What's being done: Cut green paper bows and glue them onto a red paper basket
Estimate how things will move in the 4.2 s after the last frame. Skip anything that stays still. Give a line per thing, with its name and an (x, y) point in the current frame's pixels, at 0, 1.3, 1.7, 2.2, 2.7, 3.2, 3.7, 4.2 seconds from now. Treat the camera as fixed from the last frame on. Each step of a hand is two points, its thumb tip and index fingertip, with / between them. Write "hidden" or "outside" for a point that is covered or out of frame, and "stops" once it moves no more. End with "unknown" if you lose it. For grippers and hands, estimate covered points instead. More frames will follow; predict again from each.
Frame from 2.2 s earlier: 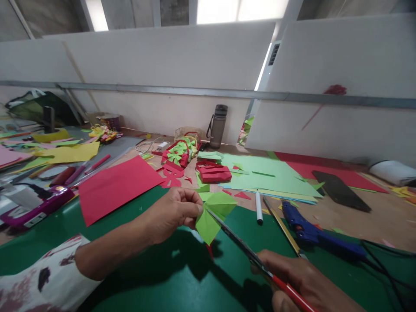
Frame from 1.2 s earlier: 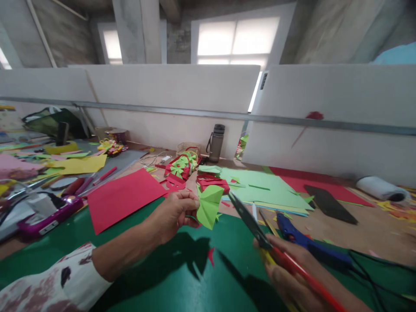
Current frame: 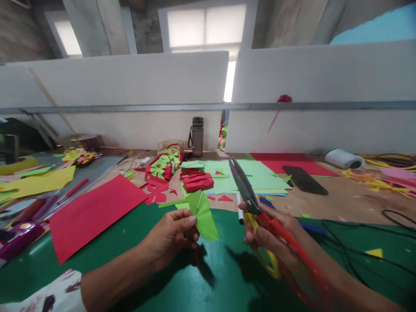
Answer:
green folded paper bow: (202, 215) (201, 236) (205, 242) (212, 254) (213, 258) (214, 258) (214, 254) (213, 257)
red and yellow handled scissors: (261, 220) (231, 292) stops
left hand: (201, 218)/(196, 222) (207, 239)/(207, 244) (209, 242)/(206, 247) (212, 249)/(207, 252) (212, 248)/(207, 258) (211, 252)/(207, 258) (213, 251)/(208, 258) (218, 251)/(212, 264)
right hand: (245, 227)/(241, 221) (222, 248)/(219, 240) (213, 241)/(215, 242) (214, 241)/(211, 231) (220, 241)/(213, 227) (225, 238)/(210, 228) (224, 243)/(205, 214) (224, 247)/(204, 218)

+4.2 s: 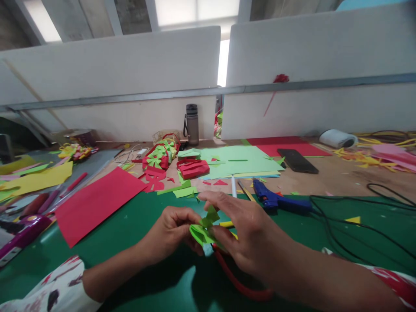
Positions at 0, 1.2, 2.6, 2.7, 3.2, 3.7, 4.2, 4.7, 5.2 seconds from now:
green folded paper bow: (205, 231) (203, 226) (203, 227) (202, 227) (200, 220) (199, 216) (200, 224) (200, 225) (202, 221)
left hand: (209, 226)/(205, 237) (217, 239)/(220, 222) (214, 228)/(206, 227) (214, 226)/(206, 229) (206, 216)/(199, 222) (202, 215)/(200, 214) (198, 211)/(200, 217) (205, 228)/(209, 223) (205, 222)/(206, 215)
right hand: (215, 222)/(195, 199) (209, 217)/(194, 197) (204, 219)/(194, 196) (204, 218)/(194, 195) (199, 208)/(196, 190) (200, 212)/(202, 181) (208, 215)/(198, 184) (203, 216)/(195, 187) (203, 216)/(197, 187)

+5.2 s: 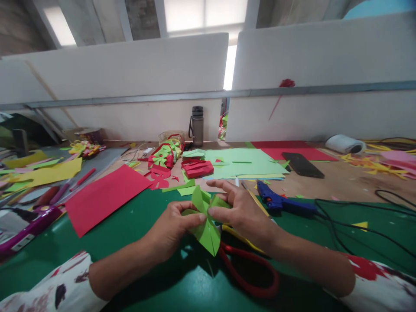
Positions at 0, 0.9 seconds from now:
green folded paper bow: (207, 217) (202, 208)
left hand: (211, 217)/(212, 212) (205, 206)/(206, 203)

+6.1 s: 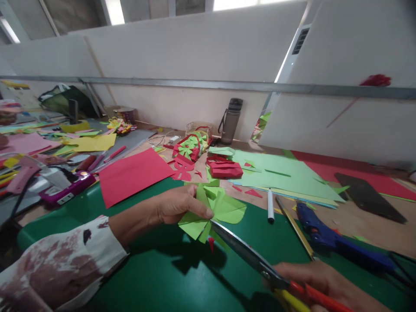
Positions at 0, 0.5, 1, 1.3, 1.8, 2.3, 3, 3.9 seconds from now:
green folded paper bow: (213, 212) (213, 213) (211, 189) (220, 201) (220, 218) (222, 225) (235, 231) (234, 240)
red and yellow handled scissors: hidden hidden (273, 259) (251, 244) (250, 245) (278, 270) stops
left hand: (214, 219)/(220, 209) (214, 221)/(218, 211) (212, 190)/(211, 196) (223, 210)/(221, 216) (227, 222)/(221, 232) (224, 227)/(234, 232) (233, 233)/(230, 251) (241, 247)/(247, 250)

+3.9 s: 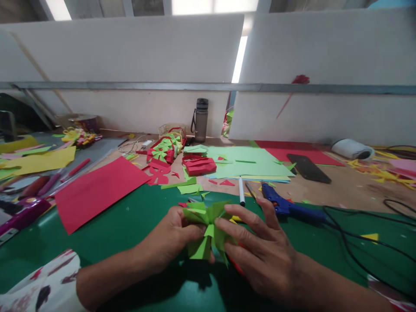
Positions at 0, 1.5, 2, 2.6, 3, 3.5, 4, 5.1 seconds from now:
green folded paper bow: (208, 228) (211, 219) (217, 228) (215, 234) (215, 228) (218, 232) (221, 219) (219, 230)
left hand: (214, 233)/(220, 234) (207, 218)/(203, 237) (205, 226)/(204, 244) (209, 230)/(208, 250) (223, 240)/(220, 232) (217, 218)/(214, 211) (205, 227)/(215, 230) (224, 242)/(224, 234)
right hand: (234, 246)/(226, 252) (243, 201)/(235, 209) (235, 226)/(224, 212) (222, 234)/(209, 231) (230, 223)/(215, 210) (230, 225)/(211, 209) (234, 220)/(218, 195) (224, 230)/(213, 200)

